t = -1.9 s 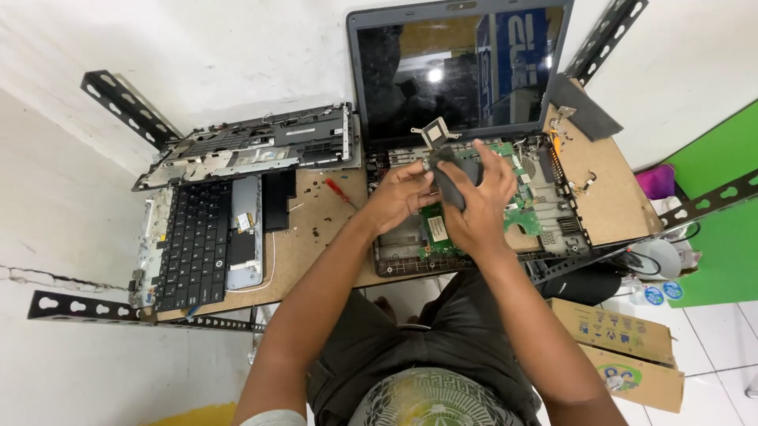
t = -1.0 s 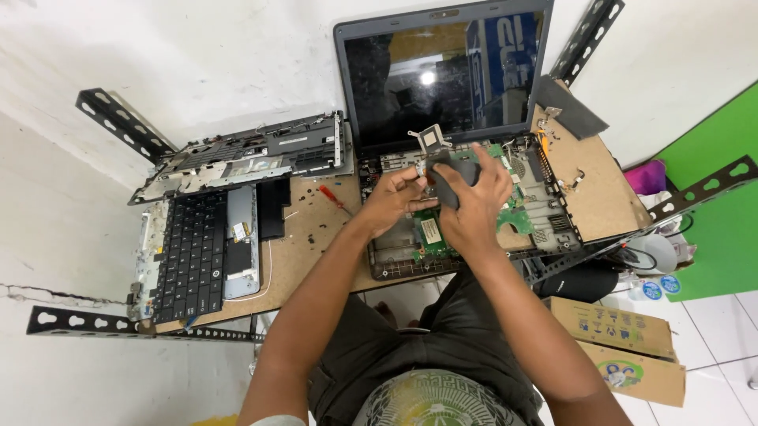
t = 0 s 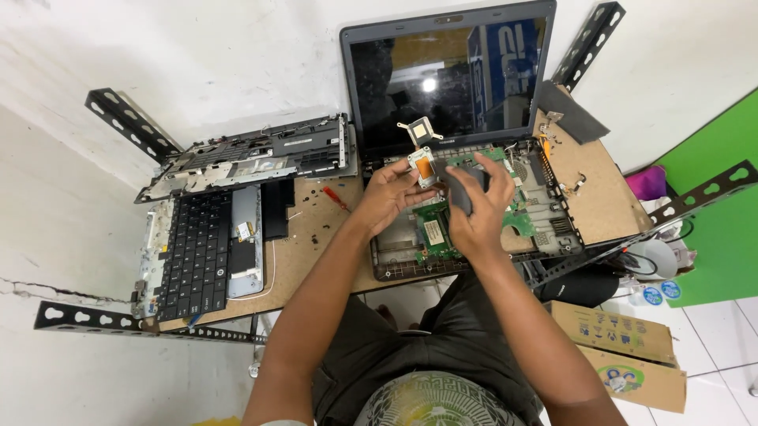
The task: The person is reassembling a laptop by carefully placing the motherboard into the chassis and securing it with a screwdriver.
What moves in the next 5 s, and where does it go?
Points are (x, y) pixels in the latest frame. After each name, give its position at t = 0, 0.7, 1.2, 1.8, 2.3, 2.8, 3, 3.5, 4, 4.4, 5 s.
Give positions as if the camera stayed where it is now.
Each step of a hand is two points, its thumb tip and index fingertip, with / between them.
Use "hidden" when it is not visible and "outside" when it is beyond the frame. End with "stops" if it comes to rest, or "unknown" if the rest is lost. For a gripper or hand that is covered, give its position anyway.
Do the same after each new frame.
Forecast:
dark gray cloth: (462, 186) (464, 185) (492, 167) (459, 197) (449, 194) (452, 203) (450, 204) (451, 197) (448, 199) (447, 195) (467, 189)
left hand: (418, 172)/(425, 157) (416, 171)/(422, 158) (415, 171)/(416, 151) (420, 182)/(415, 173) (418, 177)/(414, 168) (428, 191)/(419, 183) (425, 189)/(415, 179) (422, 185)/(411, 177) (424, 189)/(418, 182) (419, 187)/(418, 178) (415, 172)/(410, 173)
right hand: (459, 186)/(448, 170) (462, 184)/(450, 170) (495, 176)/(509, 152) (445, 198)/(446, 176) (461, 192)/(449, 168) (447, 191)/(445, 194) (450, 195)/(446, 200) (444, 189)/(444, 178) (453, 192)/(444, 192) (445, 192)/(442, 188) (468, 180)/(462, 191)

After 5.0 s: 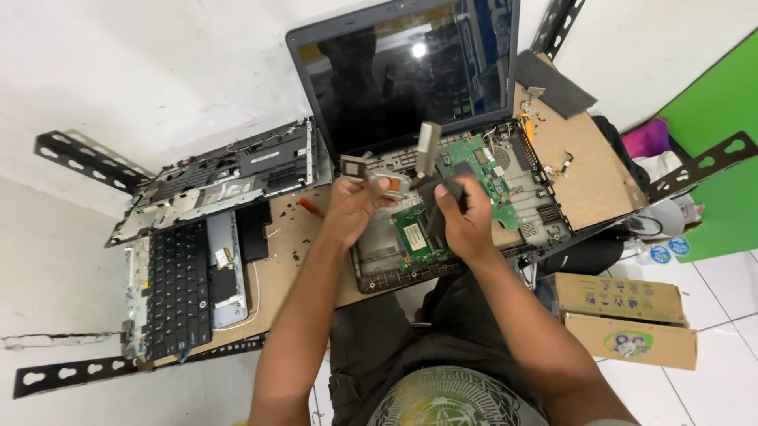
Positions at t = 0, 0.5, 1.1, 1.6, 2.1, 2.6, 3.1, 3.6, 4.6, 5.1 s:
copper pipe heatsink: (393, 183) (407, 191) (414, 193) (417, 199) (427, 192) (427, 180) (429, 174) (438, 186) (424, 162) (424, 168)
dark gray cloth: (442, 196) (431, 195) (442, 196) (420, 213) (436, 199) (453, 197) (445, 183) (457, 185) (505, 185) (468, 200)
left hand: (387, 182)/(382, 183) (401, 192)/(401, 186) (402, 187)/(399, 185) (406, 192)/(401, 187) (413, 200)/(409, 185) (414, 200)/(402, 203) (414, 196)/(406, 200) (418, 201)/(415, 205) (400, 187)/(406, 184) (395, 187)/(403, 185)
right hand: (441, 187)/(438, 198) (421, 200)/(414, 202) (438, 198)/(426, 205) (401, 211)/(405, 205) (417, 199)/(416, 202) (433, 193)/(429, 201) (410, 207)/(408, 188) (472, 190)/(439, 192) (532, 182)/(535, 159) (478, 203)/(455, 196)

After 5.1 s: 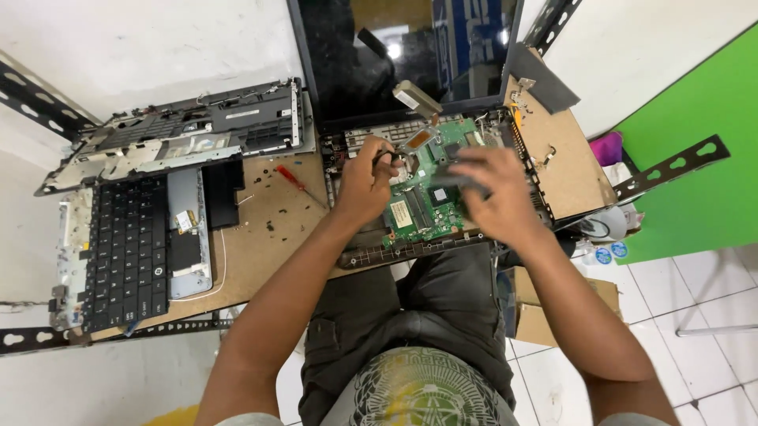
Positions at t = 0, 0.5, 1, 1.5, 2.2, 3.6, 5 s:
copper pipe heatsink: (418, 140) (413, 138) (415, 135) (422, 139) (392, 115) (328, 95) (368, 106)
dark gray cloth: (462, 175) (475, 175) (534, 171) (543, 185) (564, 172) stops
green motherboard: (436, 187) (436, 187) (436, 187) (436, 187) (444, 173) (408, 88) (491, 168)
left hand: (386, 156)/(395, 155) (382, 153)/(392, 152) (381, 153)/(391, 152) (387, 156)/(398, 149) (359, 141)/(372, 133) (322, 138)/(321, 131) (347, 141)/(349, 133)
right hand: (469, 180)/(448, 171) (490, 179)/(471, 170) (532, 182)/(532, 155) (508, 198)/(518, 153) (492, 193)/(494, 181) (473, 40)/(472, 50) (565, 133)/(575, 125)

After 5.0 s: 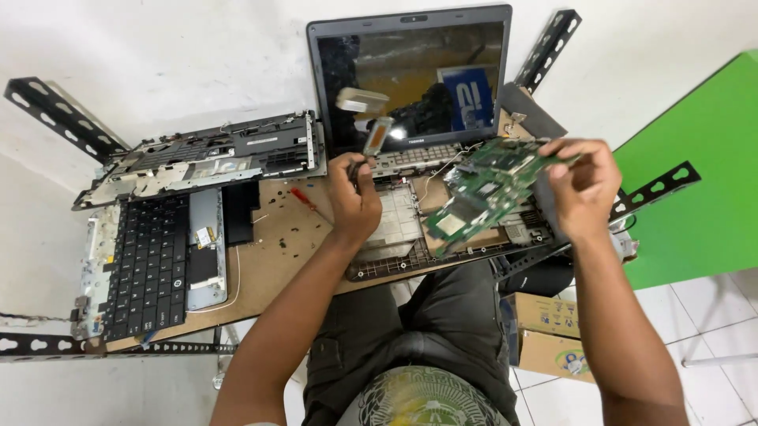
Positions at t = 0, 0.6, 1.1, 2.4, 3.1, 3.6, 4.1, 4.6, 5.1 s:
copper pipe heatsink: (378, 135) (414, 200) (450, 201) (460, 213) (479, 212) (477, 212) (479, 212) (477, 213) (472, 214)
green motherboard: (488, 188) (459, 216) stops
left hand: (359, 165)/(361, 158) (410, 190)/(418, 184) (418, 209)/(433, 202) (430, 223)/(446, 219) (436, 230)/(442, 220) (437, 235)/(440, 231) (438, 234)/(439, 232) (417, 208)/(429, 206) (421, 211)/(431, 212)
right hand: (553, 159)/(561, 153) (502, 224)/(519, 223) (505, 242)/(495, 226) (492, 243)/(499, 232) (515, 242)/(521, 224) (513, 237)/(519, 222) (511, 237)/(518, 221) (510, 224)/(514, 215) (503, 226)/(506, 218)

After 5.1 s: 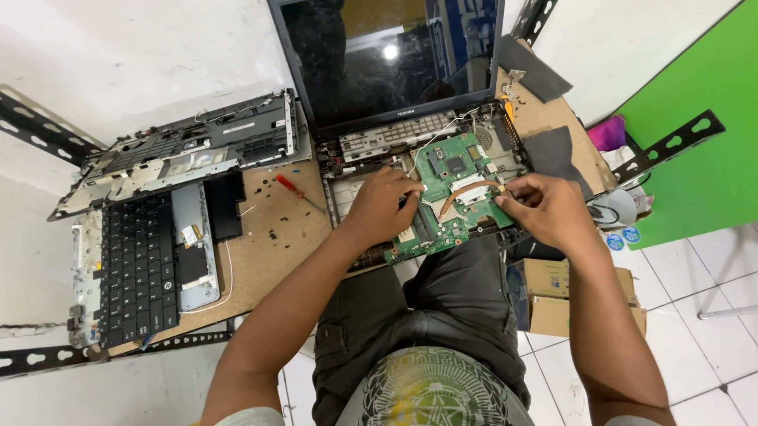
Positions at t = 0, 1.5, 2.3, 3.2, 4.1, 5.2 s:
copper pipe heatsink: (470, 188) (469, 189) (468, 184) (454, 170) stops
green motherboard: (450, 198) (448, 200) (446, 196) (435, 181) (433, 183) (430, 186)
left hand: (415, 190)/(425, 189) (429, 199)/(426, 199) (429, 197)/(425, 192) (413, 185)/(399, 161) stops
right hand: (504, 199)/(508, 189) (502, 200)/(503, 196) (505, 196)/(509, 182) (484, 177)/(500, 165) (489, 173)/(499, 168) (490, 175)/(494, 168)

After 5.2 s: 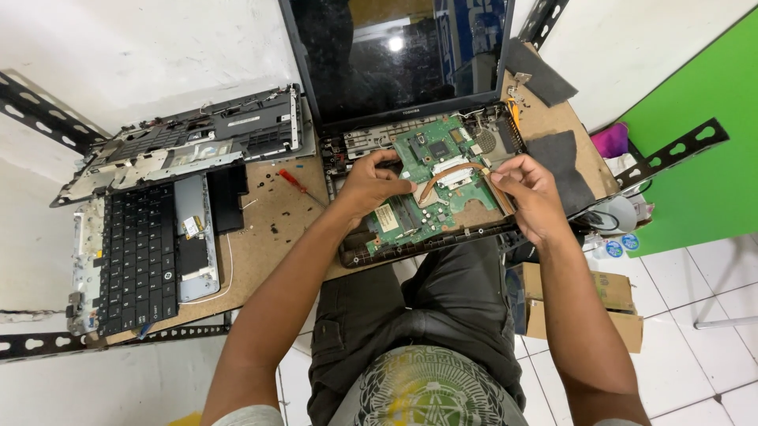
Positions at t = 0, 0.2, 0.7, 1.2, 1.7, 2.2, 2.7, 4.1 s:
left hand: (414, 185)/(404, 157) (412, 185)/(403, 156) (411, 184)/(401, 154) (412, 185)/(402, 155) (411, 186)/(401, 155) (413, 191)/(406, 165) (412, 206)/(409, 191) (408, 199)/(410, 185)

